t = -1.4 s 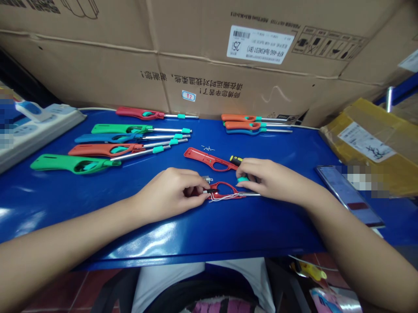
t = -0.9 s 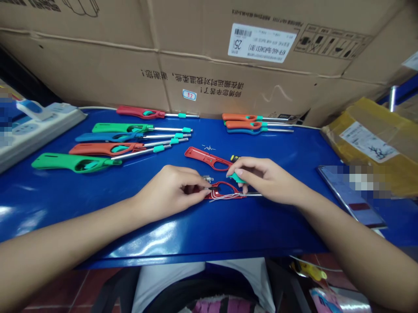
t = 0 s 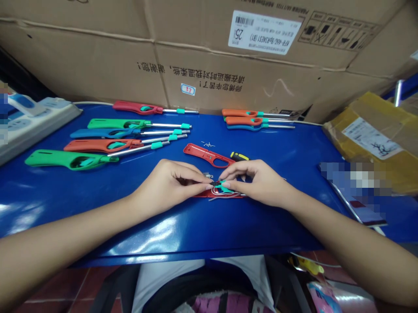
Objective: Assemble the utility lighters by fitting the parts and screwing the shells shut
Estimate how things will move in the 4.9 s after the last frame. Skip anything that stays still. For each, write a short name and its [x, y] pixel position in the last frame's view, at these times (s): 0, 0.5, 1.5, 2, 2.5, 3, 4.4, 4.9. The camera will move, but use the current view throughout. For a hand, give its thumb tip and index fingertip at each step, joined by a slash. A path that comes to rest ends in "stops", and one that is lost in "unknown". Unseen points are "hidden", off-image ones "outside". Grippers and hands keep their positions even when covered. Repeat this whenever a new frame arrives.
red lighter shell half with wiring: [214, 191] [213, 193] [213, 192] [214, 195] [214, 196] [212, 193] [210, 199] [209, 198]
left hand: [212, 188]/[214, 186] [213, 188]/[215, 189] [209, 192]/[223, 190] [210, 191]/[223, 193] [211, 202]/[221, 192] [211, 200]/[221, 194] [209, 206]/[219, 191] [209, 204]/[221, 185]
right hand: [223, 186]/[220, 182] [220, 188]/[216, 178] [221, 188]/[222, 180] [223, 190]/[224, 182] [222, 188]/[228, 184] [232, 196]/[234, 194] [242, 199]/[239, 202] [241, 197]/[241, 201]

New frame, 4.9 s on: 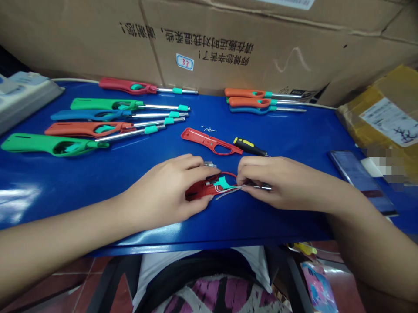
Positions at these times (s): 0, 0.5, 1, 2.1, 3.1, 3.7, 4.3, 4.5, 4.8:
metal nozzle tube with teal collar: [265, 188] [264, 188] hidden hidden [260, 184] [266, 186] [268, 172] stops
left hand: [209, 194]/[223, 174] [209, 195]/[228, 180] [210, 194]/[228, 177] [210, 194]/[219, 176] [208, 188]/[222, 177] stops
right hand: [245, 187]/[244, 191] [243, 190]/[246, 194] [238, 183]/[238, 187] [236, 182]/[235, 186] [237, 186]/[235, 187] [252, 188]/[247, 180] [252, 175]/[254, 180] [251, 176]/[254, 182] [251, 175]/[258, 182]

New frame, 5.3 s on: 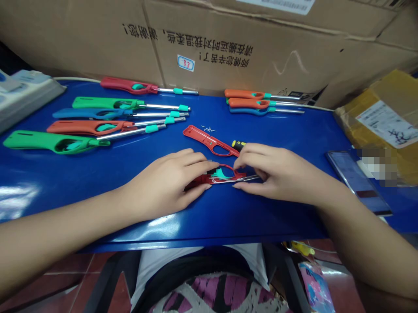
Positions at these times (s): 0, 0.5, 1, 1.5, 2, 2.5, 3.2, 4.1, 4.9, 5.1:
left hand: [208, 184]/[221, 167] [209, 183]/[219, 168] [210, 183]/[220, 169] [210, 183]/[221, 171] [209, 183]/[220, 170] [209, 183]/[220, 170] [209, 183]/[220, 169] [210, 185]/[213, 183] stops
right hand: [239, 183]/[238, 175] [247, 187]/[245, 178] [250, 177]/[254, 187] [248, 176]/[253, 184] [245, 186]/[240, 181] [231, 184]/[236, 183] [232, 185]/[234, 186] stops

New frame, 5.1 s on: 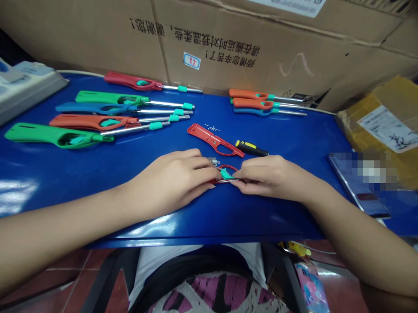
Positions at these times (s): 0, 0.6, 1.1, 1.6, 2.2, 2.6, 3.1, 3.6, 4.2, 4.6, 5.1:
clear gas tank with valve: [214, 162] [214, 162] [214, 162] [214, 162] [208, 160] [201, 157] [208, 167] [212, 167] stops
left hand: [214, 185]/[217, 182] [213, 184]/[220, 179] [213, 184]/[220, 176] [213, 185]/[223, 170] [203, 161]/[205, 159] [198, 158]/[200, 157] [209, 171]/[208, 172] [213, 171]/[211, 173] [211, 158]/[198, 180] [214, 161]/[199, 182] [214, 162]/[199, 183]
right hand: [236, 184]/[235, 186] [237, 181]/[237, 186] [237, 181]/[238, 185] [232, 178]/[235, 179] [232, 179]/[232, 178] [236, 178]/[233, 180] [238, 179]/[239, 178] [234, 170]/[234, 171] [228, 171]/[231, 173] stops

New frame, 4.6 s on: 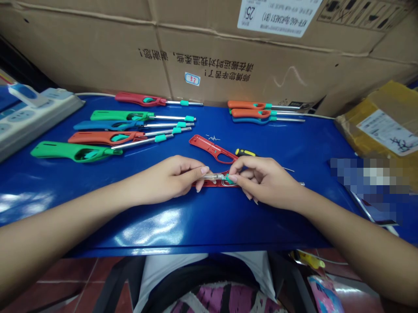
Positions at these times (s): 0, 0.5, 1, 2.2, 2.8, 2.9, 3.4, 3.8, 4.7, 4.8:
left hand: [214, 170]/[201, 191] [214, 171]/[201, 192] [214, 171]/[200, 192] [215, 177]/[199, 195] [218, 180]/[199, 198] [217, 179]/[199, 197] [216, 178]/[200, 198] [219, 175]/[201, 198] [212, 179]/[214, 186] [212, 179]/[216, 184]
right hand: [230, 179]/[233, 180] [230, 180]/[234, 181] [231, 180]/[234, 182] [230, 183]/[230, 186] [231, 184]/[230, 188] [231, 183]/[230, 187] [230, 185]/[226, 182] [233, 183]/[226, 187] [235, 181]/[230, 187] [236, 182]/[232, 187]

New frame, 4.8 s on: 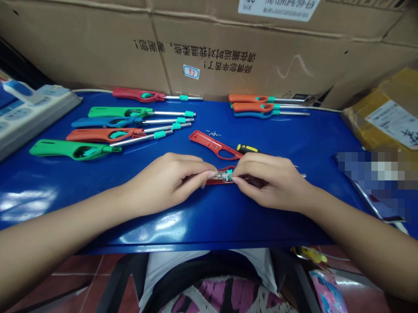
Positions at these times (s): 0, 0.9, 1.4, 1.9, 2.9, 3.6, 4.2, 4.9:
metal nozzle tube with teal collar: [303, 176] [303, 176] [303, 176] [303, 176] [303, 176] [268, 179] [268, 180] [263, 173]
left hand: [213, 176]/[217, 181] [214, 181]/[219, 176] [213, 181]/[218, 178] [214, 182]/[221, 178] [217, 182]/[224, 180] [214, 189]/[230, 180] [207, 186]/[228, 183] [205, 183]/[226, 176]
right hand: [238, 178]/[233, 183] [235, 177]/[227, 176] [240, 172]/[229, 168] [233, 177]/[225, 174] [227, 173]/[224, 175] [243, 175]/[238, 174] [242, 181]/[233, 185] [245, 173]/[243, 177]

